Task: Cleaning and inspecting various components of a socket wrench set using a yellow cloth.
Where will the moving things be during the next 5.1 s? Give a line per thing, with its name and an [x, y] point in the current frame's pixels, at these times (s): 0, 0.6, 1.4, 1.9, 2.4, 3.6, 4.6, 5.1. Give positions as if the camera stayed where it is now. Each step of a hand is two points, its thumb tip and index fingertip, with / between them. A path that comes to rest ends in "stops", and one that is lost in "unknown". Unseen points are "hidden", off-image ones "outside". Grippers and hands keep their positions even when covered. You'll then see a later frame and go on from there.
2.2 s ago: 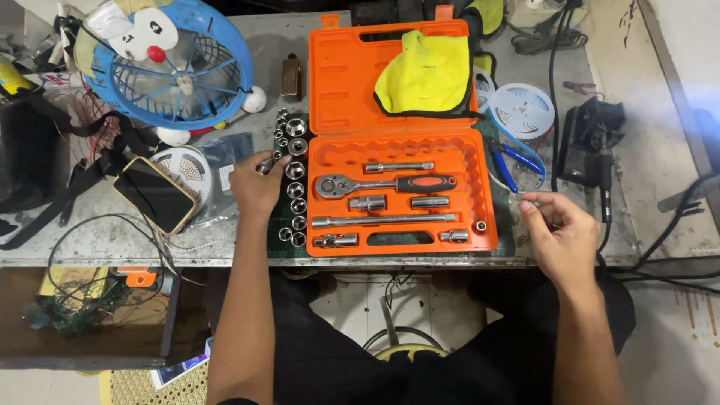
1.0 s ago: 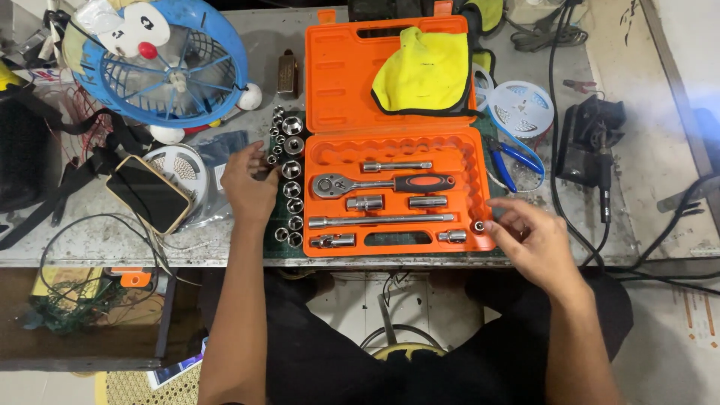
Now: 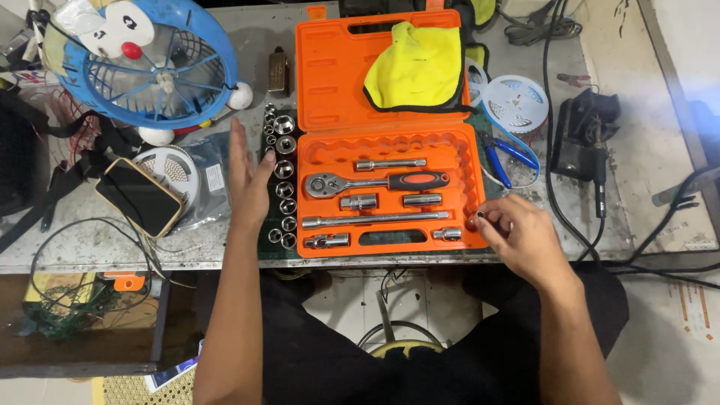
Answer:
small chrome socket: [479, 216] [432, 179] [257, 172] stops
short chrome socket adapter: [447, 234] [447, 234] [447, 234] [444, 231] [442, 215] [413, 199] [410, 194] [407, 192]
chrome universal joint: [327, 241] [327, 241] [327, 241] [327, 241] [330, 238] hidden [253, 189] [269, 189]
left hand: [275, 154]/[237, 118] [425, 203]/[423, 162] [266, 176]/[258, 165] [261, 184]/[252, 170] [337, 253]/[333, 231] [346, 248]/[340, 234] [268, 192]/[252, 182] [256, 187]/[253, 190]
right hand: [477, 224]/[483, 214] [444, 180]/[443, 171] [452, 250]/[451, 229] [449, 241]/[450, 222] [446, 230]/[455, 217] [413, 212]/[426, 203] [412, 208]/[424, 201] [406, 205]/[418, 198]

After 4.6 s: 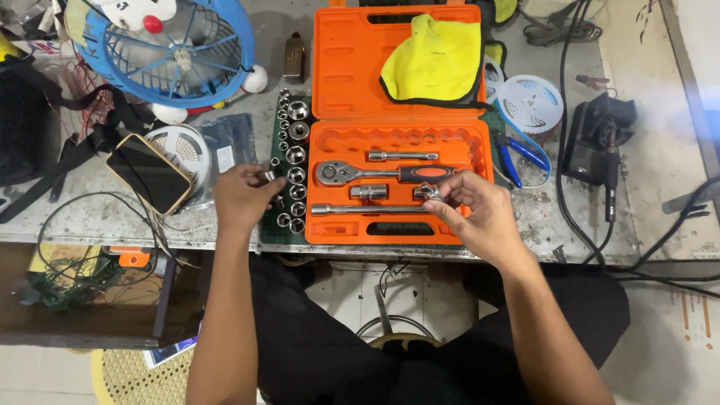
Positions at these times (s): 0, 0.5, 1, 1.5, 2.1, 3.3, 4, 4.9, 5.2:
short chrome socket adapter: [425, 192] [422, 190] [330, 187] [275, 192] hidden [276, 198] stops
wide chrome spark plug socket: [369, 192] [369, 192] [369, 192] [369, 192] [369, 192] [377, 187] [257, 114] [247, 119] [244, 121]
slim chrome deep socket: [436, 196] [436, 196] [436, 196] [436, 196] [436, 196] [431, 196] [318, 99] [261, 71] [247, 65]
left hand: [283, 181]/[267, 170] [271, 175]/[268, 177] [327, 197]/[323, 190] [268, 191]/[260, 187] [276, 193]/[267, 196] [380, 199]/[372, 183] [268, 113]/[256, 113] [267, 135]/[252, 141] [267, 125]/[254, 126]
right hand: [427, 205]/[439, 199] [422, 202]/[434, 196] [334, 202]/[349, 184] [340, 198]/[346, 173] [417, 162]/[418, 147] [431, 205]/[430, 191] [319, 110]/[318, 96] [253, 96]/[250, 94] [262, 92]/[255, 91]

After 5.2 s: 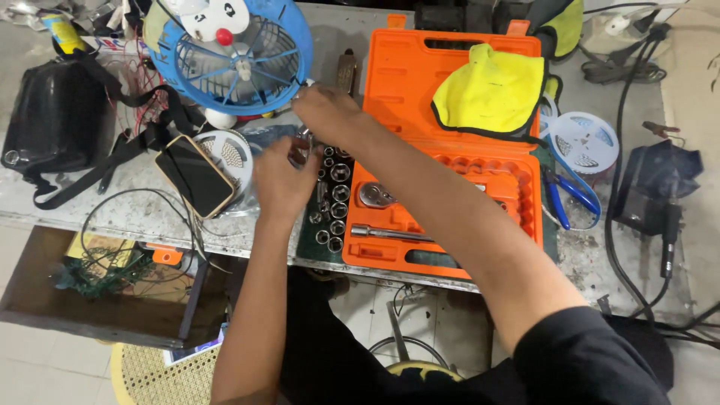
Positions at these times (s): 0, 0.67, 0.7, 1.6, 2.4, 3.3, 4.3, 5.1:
wide chrome spark plug socket: [300, 147] [324, 166] stops
slim chrome deep socket: [306, 87] [332, 138] stops
short chrome extension bar: [454, 194] [453, 189] [455, 189] [452, 179] [416, 187] [451, 181] [448, 190] [448, 195]
yellow cloth with dark trim: [493, 92] [493, 92] [493, 92] [493, 92] [490, 103] [475, 144] [477, 158] [477, 161]
left hand: [320, 151]/[306, 150] [436, 199]/[428, 189] [436, 194]/[429, 185] [437, 160]/[433, 169] [416, 177]/[436, 186] [459, 185]/[459, 194] [449, 192]/[442, 180] [429, 182]/[437, 191]
right hand: [314, 113]/[307, 111] [484, 199]/[485, 183] [483, 200]/[484, 185] [469, 187]/[472, 190] [528, 114]/[541, 120] [497, 198]/[485, 182] [496, 196]/[492, 188] [488, 203]/[477, 200]

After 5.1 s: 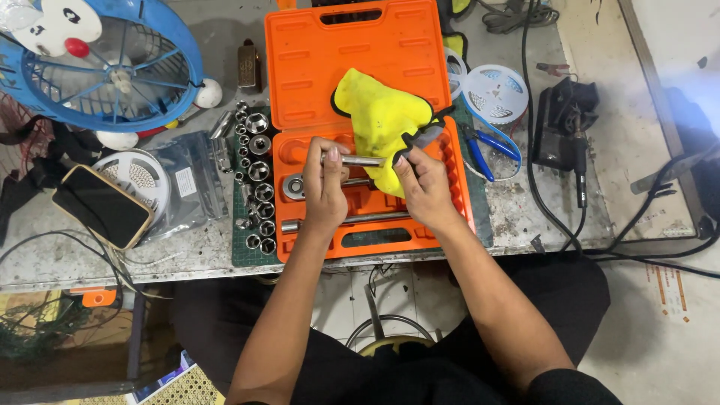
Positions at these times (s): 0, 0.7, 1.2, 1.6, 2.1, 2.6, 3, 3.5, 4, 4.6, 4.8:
short chrome extension bar: [358, 160] [366, 157] [378, 150] [393, 157] [372, 156] [376, 163] [376, 161] [374, 165] [404, 161] [414, 142] [418, 137]
yellow cloth with dark trim: [384, 121] [390, 122] [394, 120] [398, 123] [393, 126] [398, 127] [398, 125] [406, 130] [421, 127] [397, 128] [394, 127]
left hand: [331, 150]/[345, 158] [332, 150]/[351, 147] [357, 158]/[363, 137] [382, 177]/[381, 152] [356, 158]/[361, 135] [366, 162]/[371, 146] [367, 161]/[368, 150] [352, 147]/[358, 169] [405, 172]/[388, 165] [376, 156]/[379, 168] [382, 153]/[378, 159]
right hand: [395, 159]/[387, 158] [401, 160]/[396, 145] [421, 142]/[411, 134] [432, 139]/[421, 127] [403, 161]/[399, 151] [408, 152]/[399, 152] [419, 147]/[406, 156] [415, 163]/[412, 141] [446, 138]/[432, 123] [396, 164]/[388, 160] [408, 155]/[395, 159]

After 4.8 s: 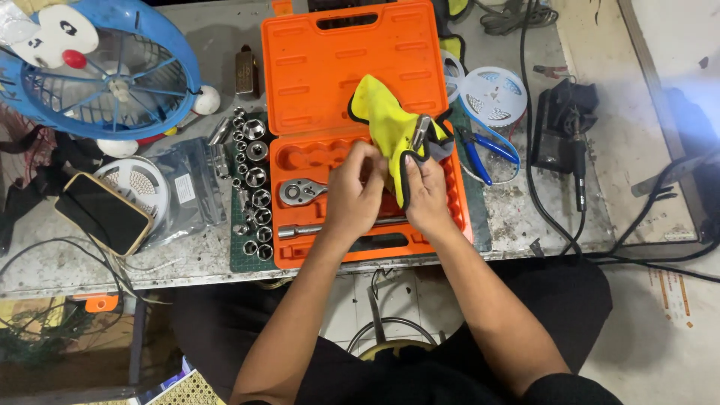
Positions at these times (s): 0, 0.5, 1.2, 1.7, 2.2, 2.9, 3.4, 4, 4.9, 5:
short chrome extension bar: [419, 137] [406, 139] [387, 141] [364, 139] [360, 135] [355, 123] [365, 123] [364, 127] [358, 134] [356, 131]
yellow cloth with dark trim: [394, 128] [400, 119] [382, 163] [374, 166] [378, 148] [378, 130] [394, 130] [397, 127] [389, 138] [386, 138]
left hand: [381, 154]/[378, 160] [407, 138]/[397, 135] [386, 129]/[386, 133] [350, 119]/[352, 124] [349, 124]/[347, 128] [347, 123]/[346, 120] [336, 125]/[338, 141] [347, 136]/[346, 128] [361, 139]/[354, 134] [353, 135]/[352, 140]
right hand: [408, 156]/[395, 160] [390, 173]/[386, 163] [396, 156]/[383, 169] [383, 159]/[372, 145] [382, 141]/[381, 145] [398, 107]/[386, 104] [413, 112]/[398, 103] [413, 106]/[400, 98] [396, 116]/[399, 100] [399, 112]/[398, 101]

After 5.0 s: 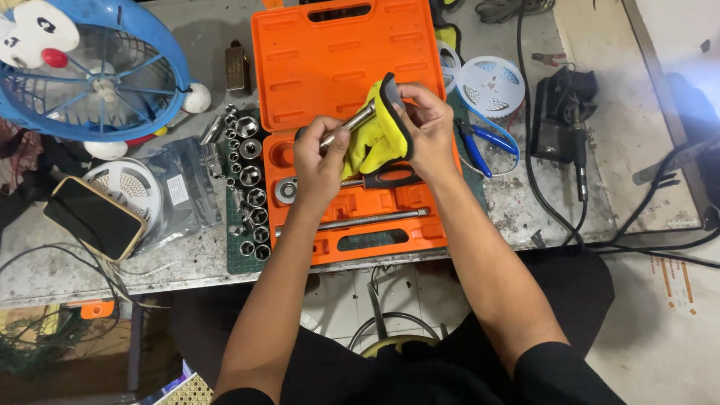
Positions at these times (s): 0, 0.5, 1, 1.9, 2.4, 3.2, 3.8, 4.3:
short chrome extension bar: [348, 126] [366, 120] [363, 131] [368, 132] [369, 129] [378, 115] [367, 115] [338, 120]
left hand: [345, 131]/[344, 136] [365, 128]/[359, 120] [371, 133]/[369, 121] [368, 135]/[370, 132] [366, 131]/[368, 125] [362, 133]/[361, 144] [362, 134]/[363, 123] [358, 133]/[344, 122]
right hand: [391, 106]/[389, 94] [403, 93]/[400, 99] [391, 104]/[401, 101] [417, 87]/[407, 117] [405, 91]/[393, 108] [426, 82]/[399, 93] [393, 102]/[373, 106] [356, 136]/[359, 123]

